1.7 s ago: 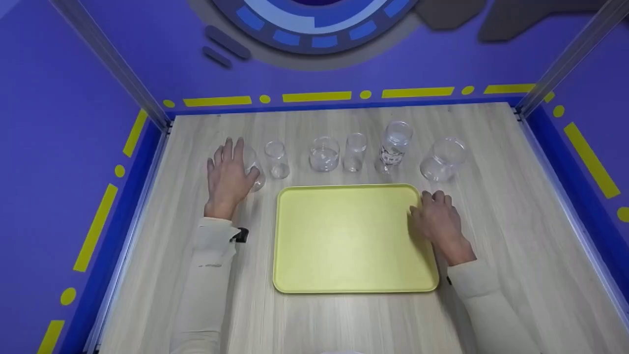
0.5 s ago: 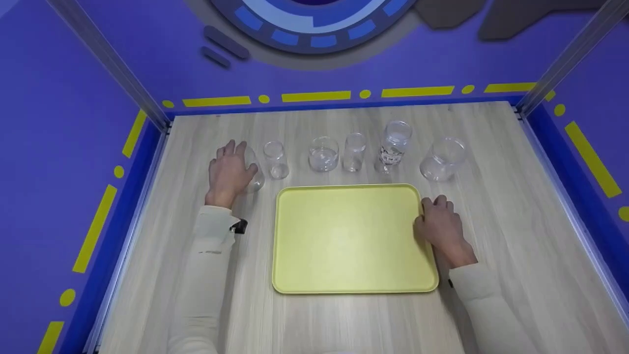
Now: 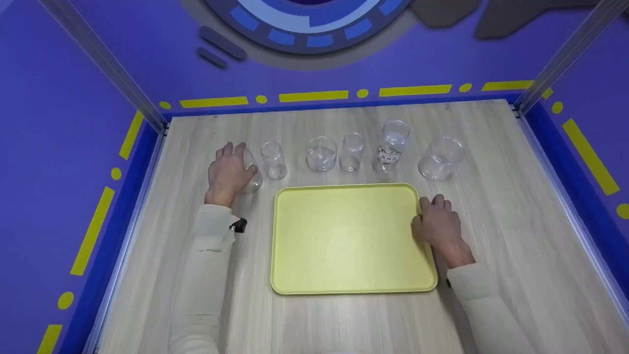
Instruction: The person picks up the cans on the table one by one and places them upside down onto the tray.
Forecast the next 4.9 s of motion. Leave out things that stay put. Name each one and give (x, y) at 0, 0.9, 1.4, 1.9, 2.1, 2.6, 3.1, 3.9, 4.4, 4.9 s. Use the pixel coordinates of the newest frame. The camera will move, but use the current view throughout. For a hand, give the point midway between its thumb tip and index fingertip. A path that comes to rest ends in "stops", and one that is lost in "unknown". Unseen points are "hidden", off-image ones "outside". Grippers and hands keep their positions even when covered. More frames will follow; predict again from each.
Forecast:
clear wide plastic can: (247, 171) (245, 173) (243, 175) (245, 177) (245, 179) (248, 181) (255, 183) (275, 185) (285, 182) (294, 181)
left hand: (252, 158) (250, 160) (249, 162) (248, 164) (247, 165) (244, 167) (244, 170) (257, 174) (266, 177) (272, 174)

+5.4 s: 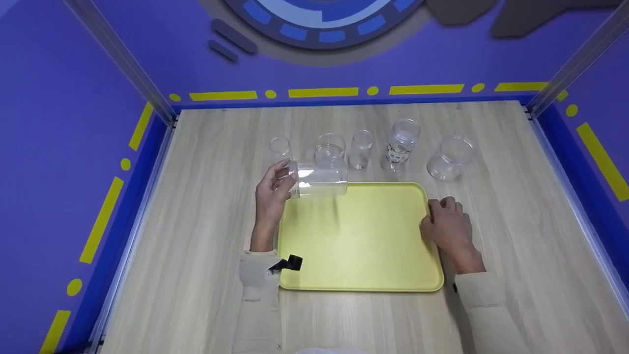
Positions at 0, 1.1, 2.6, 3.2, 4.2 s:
clear wide plastic can: (317, 179) (327, 181) (342, 182) (346, 183) (355, 181)
left hand: (296, 172) (305, 173) (319, 173) (323, 173) (316, 176)
right hand: (432, 213) (401, 194) (374, 182) (374, 179) (382, 179)

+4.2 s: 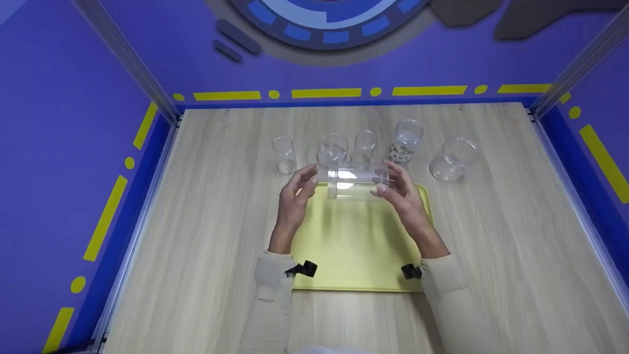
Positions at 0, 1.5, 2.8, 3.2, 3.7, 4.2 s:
clear wide plastic can: (358, 181) (374, 177) (389, 176) (395, 176) (400, 177) (408, 180)
left hand: (320, 176) (286, 201) stops
right hand: (385, 179) (400, 174) (407, 171) stops

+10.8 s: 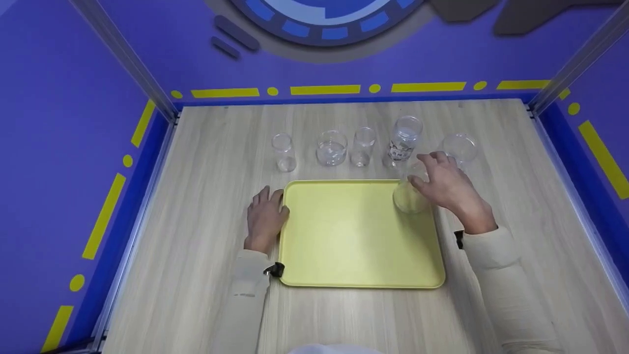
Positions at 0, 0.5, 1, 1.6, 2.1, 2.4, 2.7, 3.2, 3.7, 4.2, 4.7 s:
right hand: (418, 170) (432, 158) (442, 149) (445, 148) (449, 148) (448, 148) (448, 147) (449, 148) (448, 148) (451, 146) (456, 143)

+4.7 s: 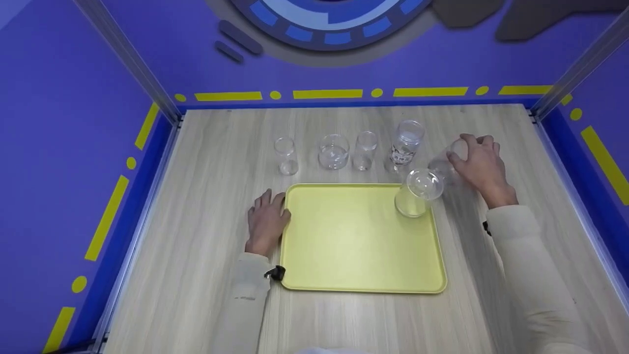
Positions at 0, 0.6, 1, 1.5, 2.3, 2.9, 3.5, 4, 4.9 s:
clear wide plastic can: (453, 160) (454, 158) (457, 157) (462, 158) (466, 161) (467, 160) (467, 160) (466, 158) (452, 158)
right hand: (458, 148) (465, 143) (473, 143) (484, 146) (494, 151) (494, 152) (494, 154) (491, 152) (479, 153)

